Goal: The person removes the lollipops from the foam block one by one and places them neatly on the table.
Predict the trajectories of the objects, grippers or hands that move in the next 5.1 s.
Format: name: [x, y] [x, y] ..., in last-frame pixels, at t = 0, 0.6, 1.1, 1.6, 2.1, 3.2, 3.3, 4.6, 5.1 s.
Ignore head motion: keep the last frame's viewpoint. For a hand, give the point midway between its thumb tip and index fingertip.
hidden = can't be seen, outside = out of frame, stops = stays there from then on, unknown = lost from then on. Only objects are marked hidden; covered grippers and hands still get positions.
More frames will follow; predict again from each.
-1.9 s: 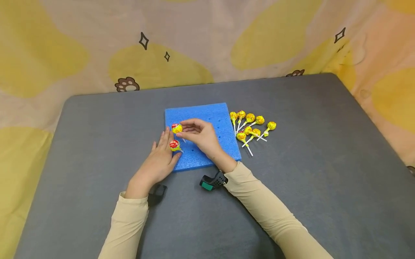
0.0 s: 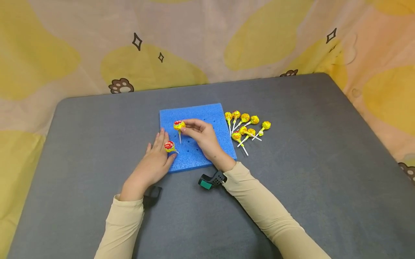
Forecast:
yellow and red lollipop: [179, 127] [179, 127] [179, 127] [179, 127] [179, 127] [247, 116] [266, 114] [274, 130] [270, 131]
right hand: [179, 126] [179, 126] [179, 126] [178, 127] [178, 127] [246, 119] [264, 115] [275, 130] [272, 131]

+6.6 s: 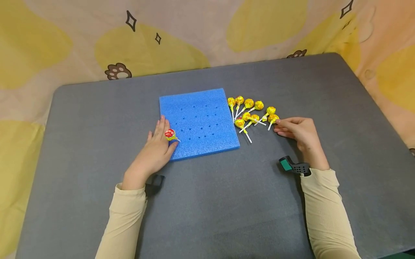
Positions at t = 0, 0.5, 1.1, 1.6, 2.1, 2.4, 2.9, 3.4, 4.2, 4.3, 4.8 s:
yellow and red lollipop: [171, 135] [171, 135] [171, 135] [171, 135] [171, 135] [171, 135] [170, 135] [170, 136] [175, 129] [177, 126] [204, 111]
right hand: [273, 122] [276, 121] [264, 114] [224, 123] [195, 130] [184, 133] [172, 136] [169, 135] [174, 128] [177, 126] [202, 112]

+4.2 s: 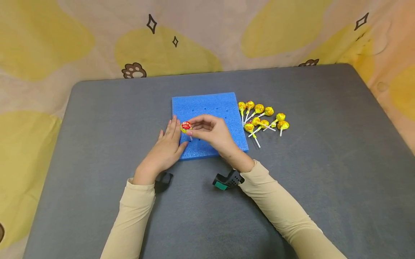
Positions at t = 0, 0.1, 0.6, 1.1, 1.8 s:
yellow and red lollipop: [187, 128] [189, 126] [217, 113] [238, 106] hidden
right hand: [186, 128] [189, 126] [215, 113] [239, 106] unknown

